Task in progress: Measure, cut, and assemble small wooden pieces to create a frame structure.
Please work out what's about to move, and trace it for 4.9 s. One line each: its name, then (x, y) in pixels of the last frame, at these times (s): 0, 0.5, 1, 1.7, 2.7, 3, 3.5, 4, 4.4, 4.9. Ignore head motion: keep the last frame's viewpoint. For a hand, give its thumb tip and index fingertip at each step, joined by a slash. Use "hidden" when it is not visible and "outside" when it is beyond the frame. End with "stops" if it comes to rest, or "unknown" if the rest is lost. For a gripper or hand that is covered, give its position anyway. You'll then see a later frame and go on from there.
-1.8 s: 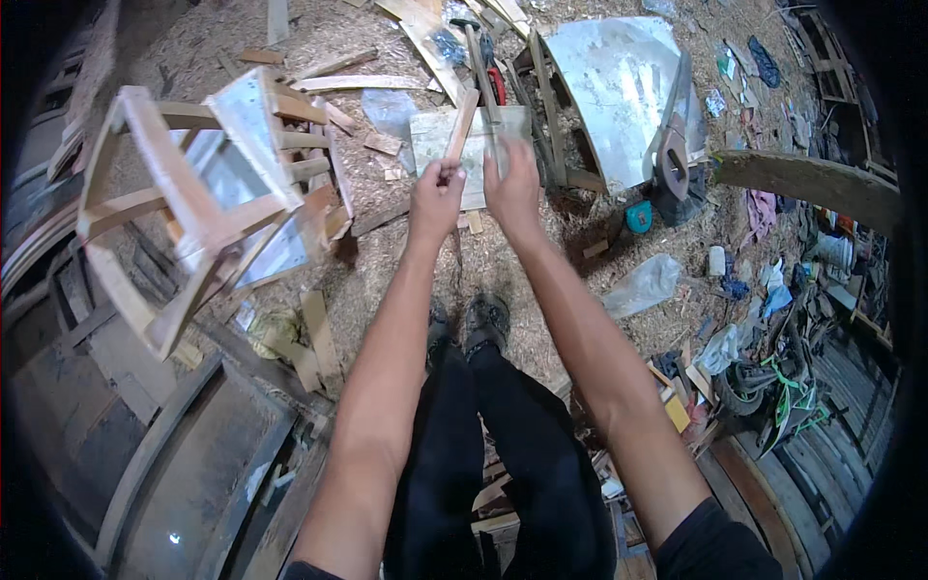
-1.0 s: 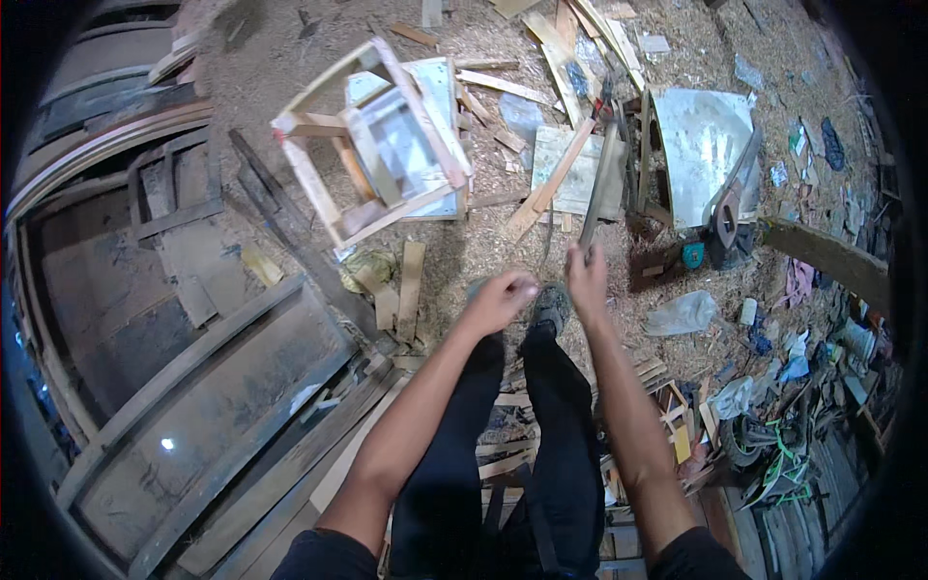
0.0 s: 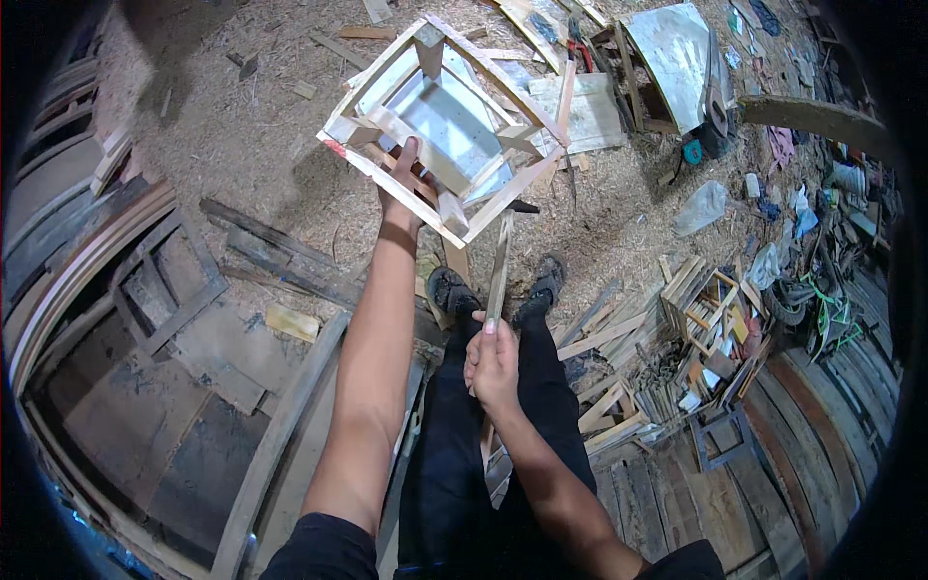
wooden stool-like frame: (442, 130) (461, 135) (455, 145) (437, 141) (450, 142) (452, 140) stops
long-handled hammer: (502, 268) (527, 259) (544, 163) (537, 120) (537, 117) (530, 112) (532, 108) (534, 105) (542, 113) (545, 114)
short pale wooden slat: (420, 149) (446, 165) (447, 172) (444, 159) (454, 163) (454, 163) (456, 160) (454, 155) stops
left hand: (411, 141)/(409, 148) (429, 156)/(427, 157) (426, 164)/(423, 167) (418, 223)/(419, 214) (371, 186)/(382, 173) (392, 191)/(389, 179) (407, 172)/(398, 154) (405, 156)/(397, 131) (421, 166)/(417, 153) (417, 161)/(422, 148)
right hand: (489, 322)/(473, 317) (508, 310)/(498, 308) (501, 193)/(511, 190) (503, 157)/(504, 159) (517, 151)/(520, 156) (518, 150)/(522, 155) (520, 151)/(525, 153) stops

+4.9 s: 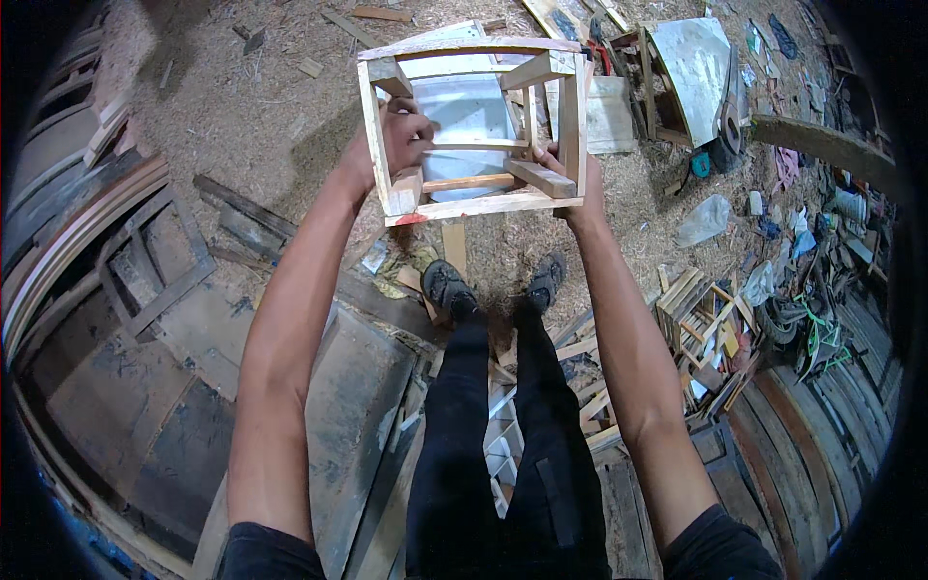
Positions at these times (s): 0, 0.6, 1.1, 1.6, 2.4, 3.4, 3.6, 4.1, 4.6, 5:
long-handled hammer: (563, 113) (556, 110) (556, 108) (630, 119) (662, 176) (552, 106) (552, 106) (551, 113) stops
short pale wooden slat: (476, 145) (468, 141) (473, 140) (548, 129) (575, 149) (462, 148) (464, 149) (466, 155) stops
left hand: (425, 150)/(431, 137) (364, 136)/(373, 132) (394, 153)/(390, 143) (381, 144)/(390, 134) (383, 152)/(387, 147) (405, 168)/(396, 146) (410, 170)/(403, 148) (408, 174)/(404, 153) (418, 190)/(411, 163) (424, 220)/(411, 166)
right hand: (535, 150)/(543, 152) (547, 149)/(554, 154) (528, 134)/(532, 131) (595, 147)/(599, 146) (629, 187)/(628, 185) (533, 147)/(537, 151) (535, 149)/(539, 150) stops

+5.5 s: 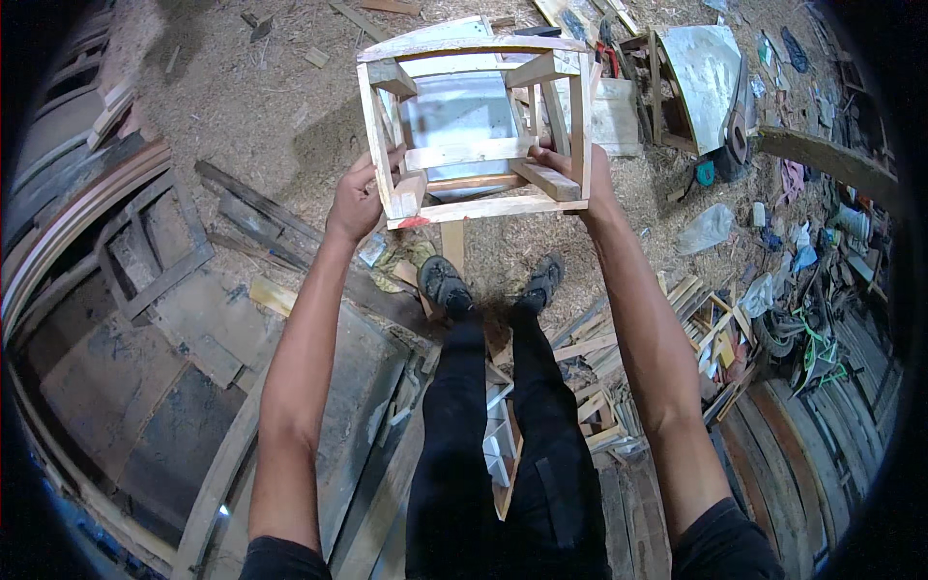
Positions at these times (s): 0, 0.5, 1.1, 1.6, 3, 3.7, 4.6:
left hand: (395, 178)/(404, 153) (399, 171)/(402, 150) (416, 138)/(420, 123) (460, 143)/(466, 137) (472, 149)/(458, 143) (470, 137)/(437, 147) (350, 140)/(365, 137)
right hand: (533, 151)/(537, 149) (525, 155)/(535, 153) (525, 155)/(537, 158) (524, 154)/(530, 153) (523, 144)/(533, 136) (524, 142)/(533, 130) (521, 144)/(539, 146)

